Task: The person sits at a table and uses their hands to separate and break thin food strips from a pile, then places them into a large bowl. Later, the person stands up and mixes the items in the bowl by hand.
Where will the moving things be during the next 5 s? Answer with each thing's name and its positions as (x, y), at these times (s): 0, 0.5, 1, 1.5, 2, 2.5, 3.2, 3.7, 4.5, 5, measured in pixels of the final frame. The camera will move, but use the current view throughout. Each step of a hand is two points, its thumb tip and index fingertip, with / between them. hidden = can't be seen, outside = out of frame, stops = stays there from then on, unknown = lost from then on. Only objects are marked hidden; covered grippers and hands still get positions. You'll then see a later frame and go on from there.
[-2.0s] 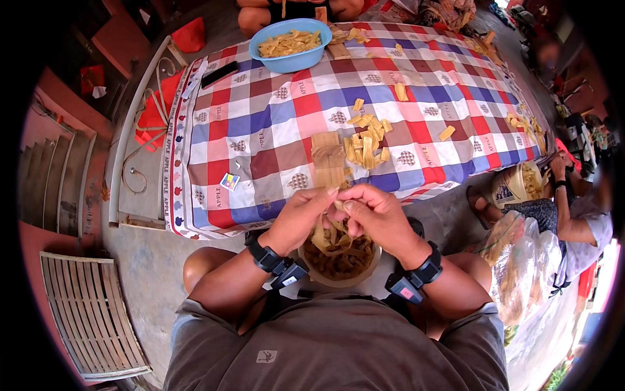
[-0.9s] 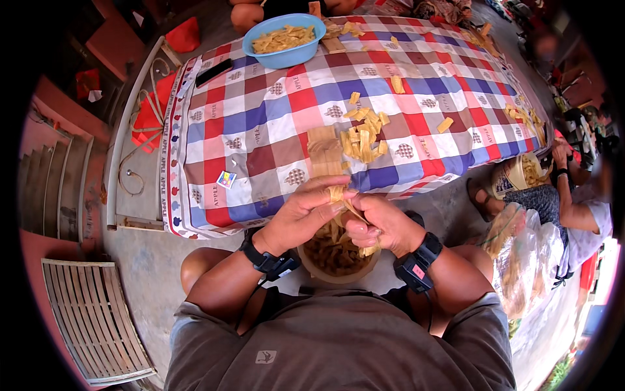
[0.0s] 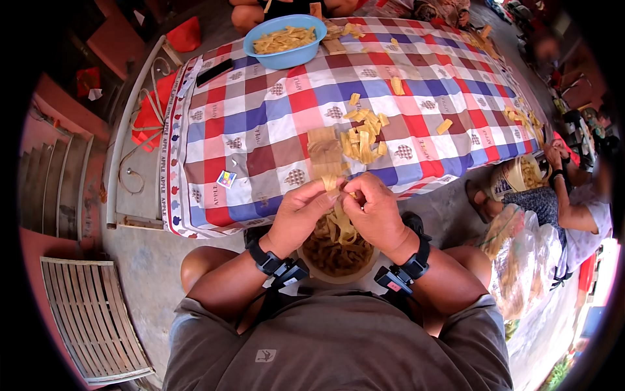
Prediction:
pale yellow food strip: (332, 188) (331, 192) (335, 195) (339, 205) (330, 203) (340, 197) (339, 203) (319, 189) (328, 223) hidden
left hand: (330, 195)/(341, 179) (332, 199)/(340, 191) (338, 206)/(346, 196) (343, 213)/(351, 210) (325, 201)/(327, 194) (332, 211)/(337, 171) (344, 212)/(353, 214) (331, 195)/(339, 179) (339, 199)/(343, 206) (328, 182)/(329, 184)
right hand: (344, 195)/(350, 192) (343, 201)/(347, 199) (348, 198)/(346, 189) (347, 212)/(339, 187) (345, 203)/(345, 181) (358, 185)/(360, 185) (341, 199)/(346, 200) (341, 202)/(340, 192) (334, 224)/(342, 217) (336, 205)/(343, 208)

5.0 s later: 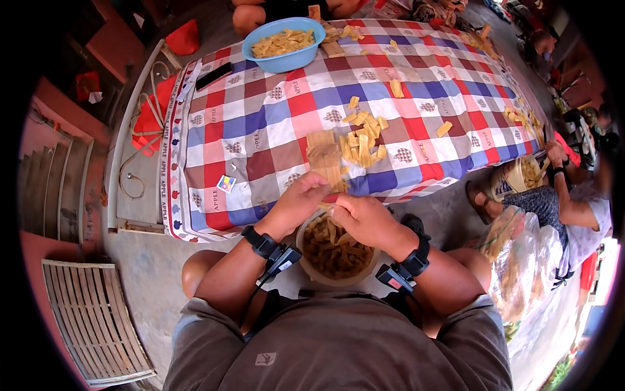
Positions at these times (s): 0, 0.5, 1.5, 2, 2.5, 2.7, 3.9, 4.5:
pale yellow food strip: (327, 206) (331, 171) (343, 178) (358, 196) (355, 192) (358, 180) (363, 175) (366, 202)
left hand: (327, 187)/(328, 188) (320, 170)/(320, 168) (341, 211)/(343, 204) (358, 221)/(361, 206) (341, 209)/(348, 200) (342, 202)/(348, 201) (345, 196)/(348, 173) (348, 216)/(361, 213)
right hand: (334, 209)/(342, 212) (345, 173)/(344, 166) (349, 186)/(349, 171) (377, 185)/(376, 173) (380, 184)/(378, 168) (370, 182)/(377, 161) (361, 180)/(356, 166) (374, 198)/(368, 188)

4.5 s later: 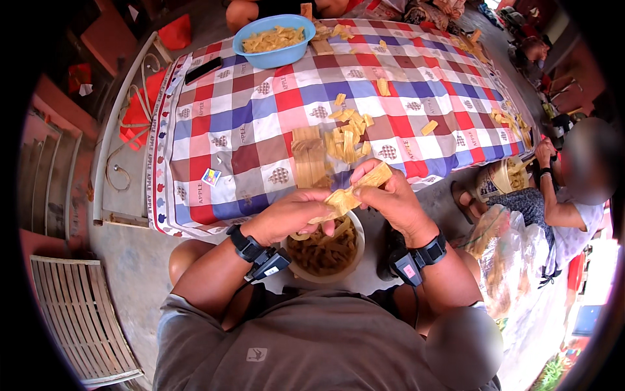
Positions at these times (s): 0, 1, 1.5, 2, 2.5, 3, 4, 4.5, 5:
pale yellow food strip: (349, 195) (348, 181) (329, 196) (335, 199) (329, 197) (344, 186) (309, 190) (319, 186) (325, 188)
left hand: (331, 209)/(344, 207) (329, 197)/(337, 199) (325, 196)/(333, 215) (329, 208)/(335, 197) (318, 202)/(321, 200) (326, 206)/(335, 199) (305, 183)/(324, 186) (311, 195)/(327, 203) (316, 203)/(323, 202)
right hand: (357, 191)/(351, 181) (369, 181)/(364, 170) (355, 201)/(342, 186) (349, 205)/(347, 200) (348, 196)/(345, 201) (360, 180)/(356, 190) (320, 192)/(316, 200) (327, 189)/(323, 198) (342, 185)/(345, 189)

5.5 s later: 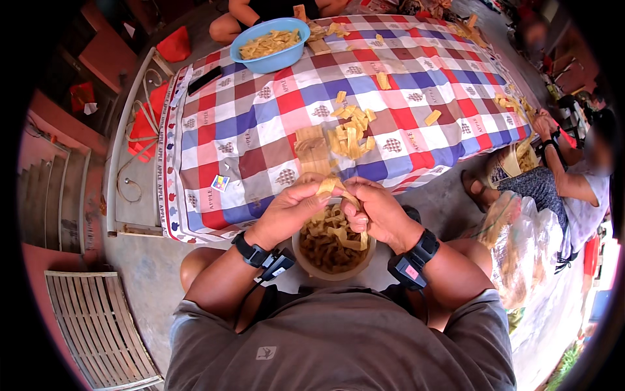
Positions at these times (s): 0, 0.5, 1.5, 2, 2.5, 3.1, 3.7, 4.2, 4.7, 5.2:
pale yellow food strip: (332, 187) (339, 198) (332, 188) (329, 190) (334, 196) (335, 199) (325, 198) (332, 203) (341, 193) (336, 204)
left hand: (327, 198)/(340, 192) (336, 210)/(349, 201) (333, 197)/(341, 188) (331, 198)/(338, 193) (339, 209)/(344, 203) (335, 205)/(338, 203) (325, 194)/(324, 189) (332, 202)/(332, 191) (330, 207)/(333, 186) (339, 213)/(343, 208)
right hand: (347, 189)/(338, 191) (331, 212)/(327, 228) (341, 194)/(346, 187) (340, 198)/(339, 187) (344, 199)/(346, 187) (341, 193)/(338, 175) (340, 202)/(343, 178) (341, 193)/(339, 194) (377, 158)/(374, 165) (338, 195)/(343, 197)

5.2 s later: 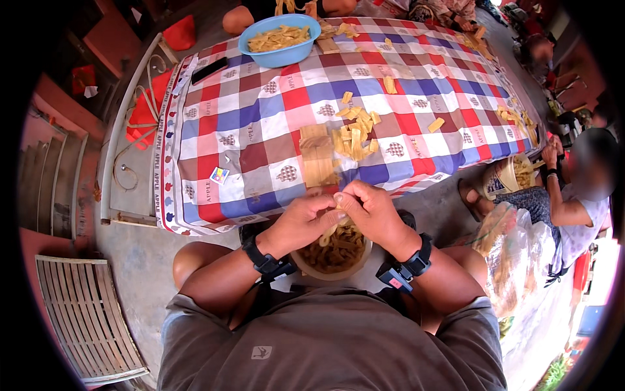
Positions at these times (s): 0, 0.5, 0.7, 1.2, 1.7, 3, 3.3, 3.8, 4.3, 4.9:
pale yellow food strip: (338, 204) (331, 187) (331, 195) hidden hidden hidden hidden hidden hidden hidden
pale yellow food strip: hidden hidden hidden hidden (325, 219) (326, 163) (337, 162) (334, 159) (326, 199) (310, 241)
left hand: (340, 213)/(345, 208) (315, 185)/(316, 180) (316, 187)/(322, 182) (335, 202)/(339, 202) (325, 201)/(329, 195) (313, 162)/(314, 162) (312, 165)/(312, 165) (312, 170)/(323, 163) (308, 208)/(323, 175) (304, 246)/(311, 237)
right hand: (342, 195)/(346, 197) (341, 199)/(338, 211) (342, 203)/(347, 213) (334, 224)/(342, 221) (335, 230)/(346, 230) (338, 164)/(339, 160) (338, 170)/(341, 166) (347, 173)/(349, 173) (329, 219)/(327, 230) (314, 254)/(318, 258)

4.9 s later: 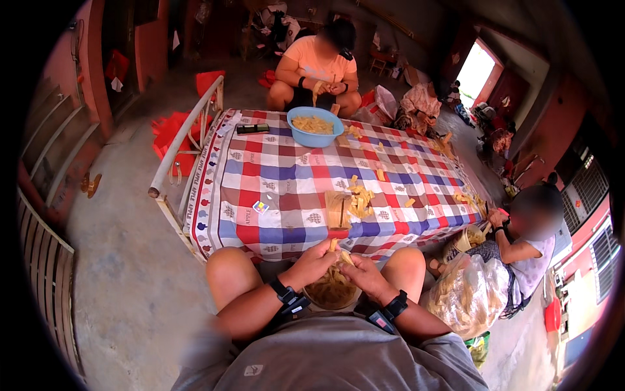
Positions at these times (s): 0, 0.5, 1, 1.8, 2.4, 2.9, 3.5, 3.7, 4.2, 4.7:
pale yellow food strip: (341, 253) (342, 259) (356, 250) (348, 257) (357, 266) (353, 265) (366, 245) (372, 240) (356, 249) (355, 261)
left hand: (338, 254)/(341, 251) (341, 273)/(339, 267) (347, 275)/(345, 270) (334, 273)/(332, 266) (327, 272)/(328, 263) (348, 275)/(346, 257) (355, 259)/(353, 252) (358, 264)/(364, 257) (348, 240)/(361, 241) (352, 239)/(363, 245)
right hand: (342, 263)/(343, 268) (340, 264)/(342, 262) (353, 254)/(353, 254) (361, 253)/(362, 254) (376, 252)/(374, 254) (363, 264)/(361, 262) (384, 252)/(377, 249) (388, 247)/(382, 243) (366, 256)/(357, 254) (354, 253)/(349, 247)

